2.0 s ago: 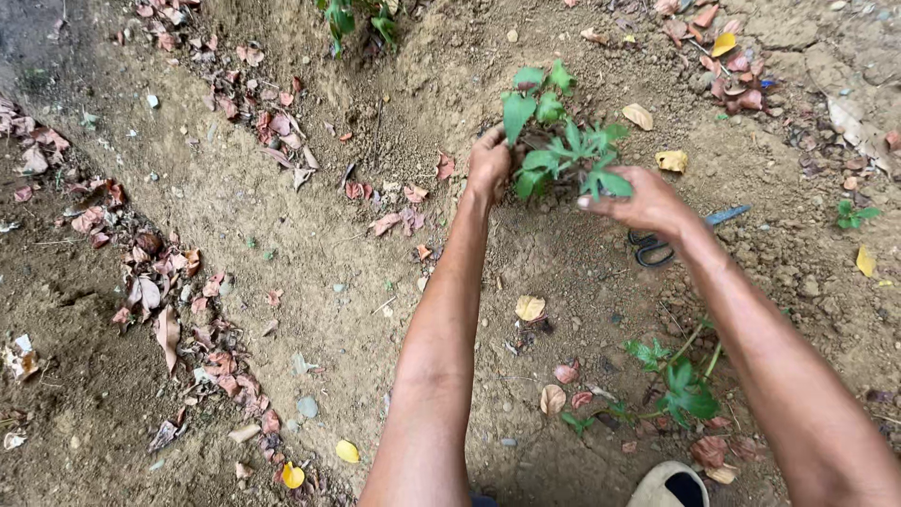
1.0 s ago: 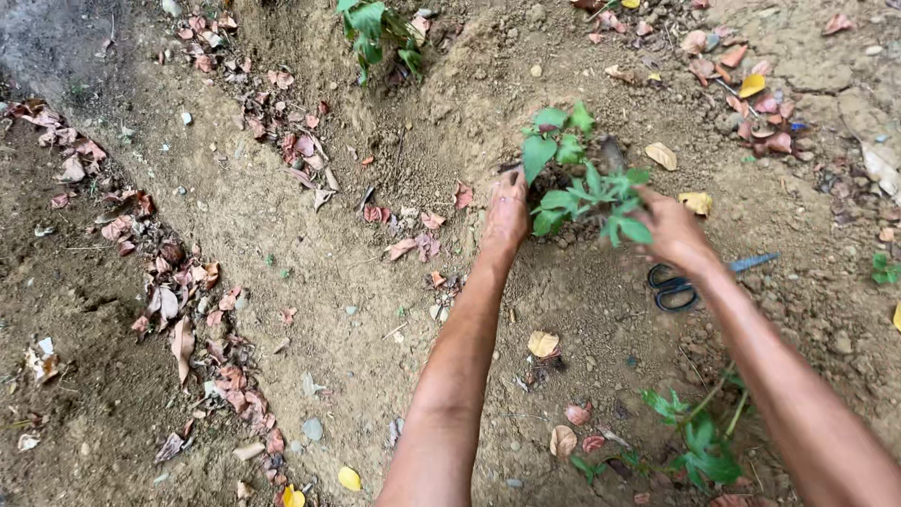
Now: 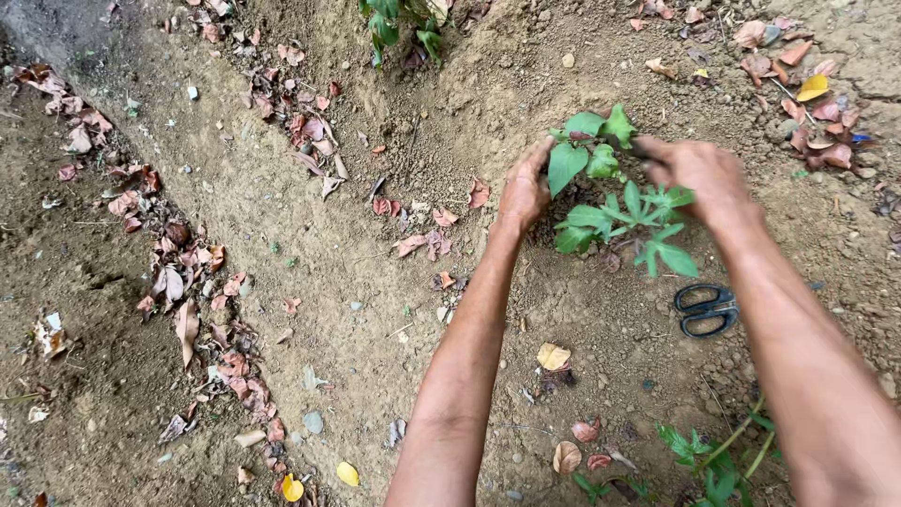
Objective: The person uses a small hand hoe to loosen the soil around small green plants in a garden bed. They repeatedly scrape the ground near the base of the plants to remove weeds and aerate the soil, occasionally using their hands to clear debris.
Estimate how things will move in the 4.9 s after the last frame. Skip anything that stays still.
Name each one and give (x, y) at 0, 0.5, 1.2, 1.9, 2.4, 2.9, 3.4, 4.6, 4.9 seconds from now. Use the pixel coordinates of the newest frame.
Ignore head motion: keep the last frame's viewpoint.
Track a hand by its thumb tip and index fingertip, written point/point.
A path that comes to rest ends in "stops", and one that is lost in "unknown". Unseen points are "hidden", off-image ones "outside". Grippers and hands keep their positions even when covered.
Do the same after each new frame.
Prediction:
small hand hoe with teal handle: (636, 148) (643, 156) (691, 220) (691, 274) (691, 249) (678, 220) (645, 277) (743, 263) (770, 215)
scissors with dark handles: (724, 306) (724, 306) (724, 306) (724, 306) (724, 306) (724, 306) (724, 306) (693, 309) (687, 309)
left hand: (539, 182)/(557, 135) (545, 182)/(559, 141) (529, 188)/(542, 154) (529, 227)/(529, 179) (595, 279)/(574, 227) (577, 219)/(577, 196) (588, 272)/(592, 228) (717, 326)/(729, 292) (677, 326)/(674, 317)
right hand: (655, 163)/(648, 167) (666, 184)/(655, 175) (696, 234)/(701, 210) (698, 277)/(690, 262) (686, 264)/(683, 230) (693, 250)/(690, 215) (645, 292)/(649, 261) (743, 310)/(765, 276) (753, 260)/(780, 231)

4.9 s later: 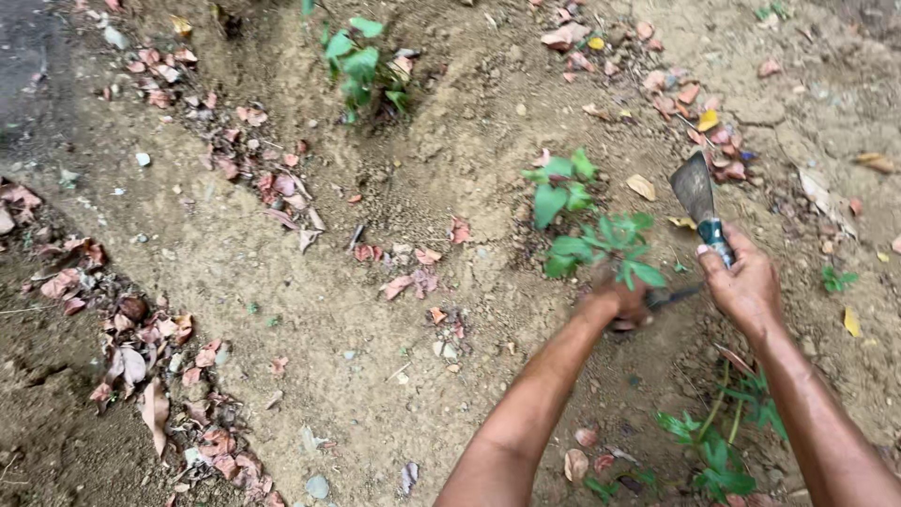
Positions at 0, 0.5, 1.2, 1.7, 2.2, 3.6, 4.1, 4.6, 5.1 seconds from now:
small hand hoe with teal handle: (705, 217) (511, 157) (473, 129) (491, 130) (511, 165) (510, 151) (527, 200) (517, 162) (552, 147)
scissors with dark handles: (650, 304) (472, 248) (402, 215) (412, 207) (465, 143) (479, 102) stops
thin green weed stem: hidden hidden hidden hidden hidden hidden (472, 176) (417, 180) (361, 183)
left hand: (644, 320)/(640, 313) (477, 249)/(471, 251) (408, 216)/(401, 214) (416, 216)/(416, 216) (475, 149)/(472, 145) (459, 115)/(465, 135) (461, 182)/(457, 200) (359, 180)/(354, 182) (415, 137)/(415, 153)
right hand: (700, 254)/(714, 229) (527, 176)/(526, 147) (480, 130)/(479, 121) (503, 130)/(500, 118) (518, 154)/(528, 135) (500, 154)/(513, 133) (505, 131)/(513, 138) (500, 179)/(524, 155) (547, 166)/(560, 165)

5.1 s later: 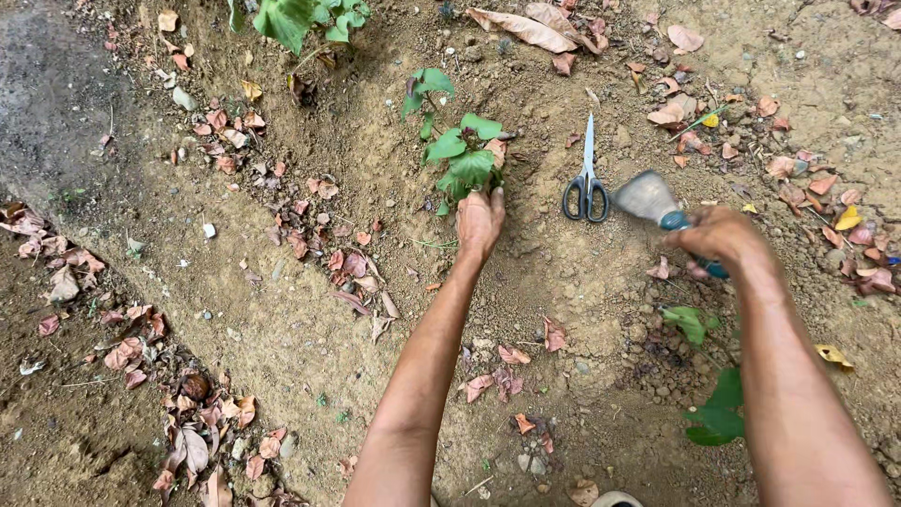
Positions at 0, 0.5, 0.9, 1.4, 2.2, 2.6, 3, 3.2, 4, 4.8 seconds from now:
small hand hoe with teal handle: (670, 217) (568, 208) (549, 183) (543, 211) (563, 144) (549, 152) (591, 152) (575, 187) (541, 215) (555, 238)
left hand: (498, 192)/(495, 208) (514, 220)/(486, 217) (503, 206)/(492, 210) (531, 229)/(488, 185) (483, 188)/(482, 188) (476, 192)/(478, 197) (482, 193)/(486, 193) (506, 193)/(467, 163) (507, 215)/(485, 191) (487, 197)/(483, 180)
right hand: (667, 242)/(680, 239) (572, 225)/(574, 198) (558, 206)/(563, 182) (561, 199)/(569, 183) (578, 172)/(578, 148) (556, 181)/(558, 149) (599, 179)/(606, 159) (580, 200)/(602, 208) (550, 231)/(556, 208) (590, 247)/(563, 237)

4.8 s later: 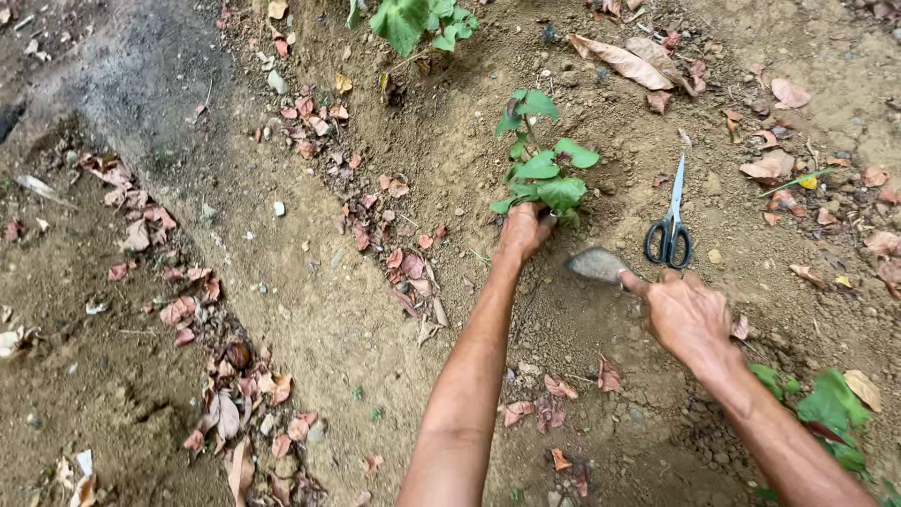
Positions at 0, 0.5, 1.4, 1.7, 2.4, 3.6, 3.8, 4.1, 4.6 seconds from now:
small hand hoe with teal handle: (619, 275) (647, 265) (600, 257) (640, 263) (560, 245) (545, 261) (546, 267) (561, 248) (536, 270)
left hand: (551, 221)/(549, 204) (552, 231)/(535, 223) (512, 253)/(528, 227) (542, 212)/(538, 206) (516, 216)/(518, 211) (513, 201)/(520, 188) (495, 230)/(509, 214) (505, 235)/(510, 209) (509, 212)/(513, 200)
right hand: (657, 291)/(628, 275) (663, 275)/(669, 270) (614, 276)/(614, 260) (654, 294)/(643, 267) (556, 265)/(563, 235) (546, 289)/(554, 257) (556, 293)/(558, 268) (560, 269)/(559, 253) (547, 283)/(548, 251)

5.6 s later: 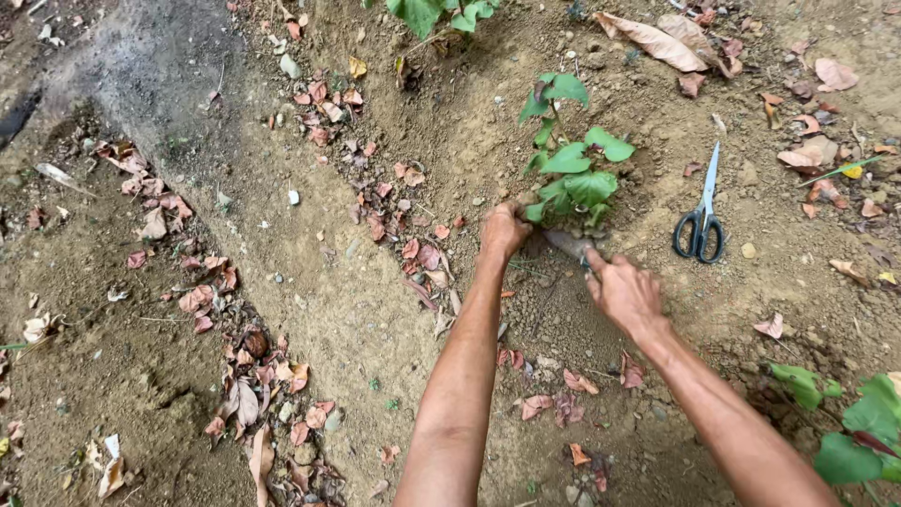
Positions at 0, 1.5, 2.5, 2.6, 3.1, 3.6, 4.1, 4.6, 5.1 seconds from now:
small hand hoe with teal handle: (581, 253) (690, 248) (634, 196) (651, 188) (661, 219) (672, 223) (662, 239) (671, 258) (629, 262)
left hand: (525, 231)/(525, 216) (542, 227)/(535, 195) (537, 211)/(544, 192) (550, 212)/(557, 201) (543, 239)/(549, 225) (540, 236)/(539, 211) (555, 244)/(545, 220) (566, 246)/(554, 235) (565, 252)/(564, 227)
right hand: (598, 273)/(590, 246) (710, 262)/(703, 253) (644, 212)/(639, 185) (673, 210)/(672, 185) (670, 241)/(676, 214) (673, 246)/(678, 228) (665, 251)/(665, 242) (686, 266)/(678, 257) (642, 267)/(636, 265)

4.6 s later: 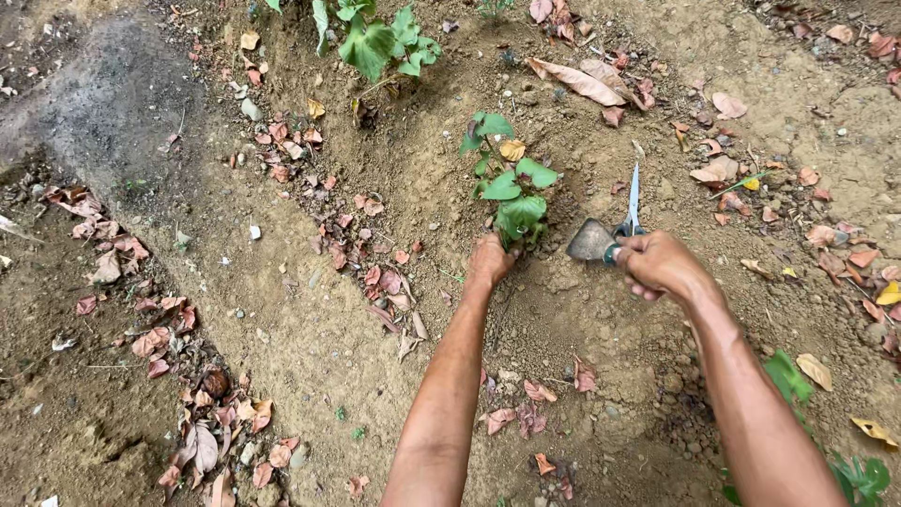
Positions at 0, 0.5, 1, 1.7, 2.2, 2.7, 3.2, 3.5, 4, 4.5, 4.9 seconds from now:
small hand hoe with teal handle: (607, 249) (573, 257) (613, 207) (610, 201) (567, 199) (600, 238) (632, 235) (554, 289) (556, 253) (515, 276) (530, 279)
left hand: (520, 249)/(509, 241) (520, 255)/(517, 233) (525, 230)/(508, 225) (488, 235)/(492, 208) (483, 219)/(495, 201) (494, 233)/(496, 220) (509, 250)/(502, 234) (481, 232)/(481, 221) (477, 237)/(480, 227) (460, 243)/(461, 227) (480, 227)/(484, 218)
right hand: (619, 254)/(613, 248) (585, 260)/(581, 260) (620, 230)/(625, 213) (620, 222)/(622, 203) (575, 218)/(572, 192) (606, 245)/(612, 232) (645, 257)/(641, 243) (571, 311)/(566, 288) (566, 283)/(562, 263) (530, 294)/(526, 271) (540, 302)/(540, 279)

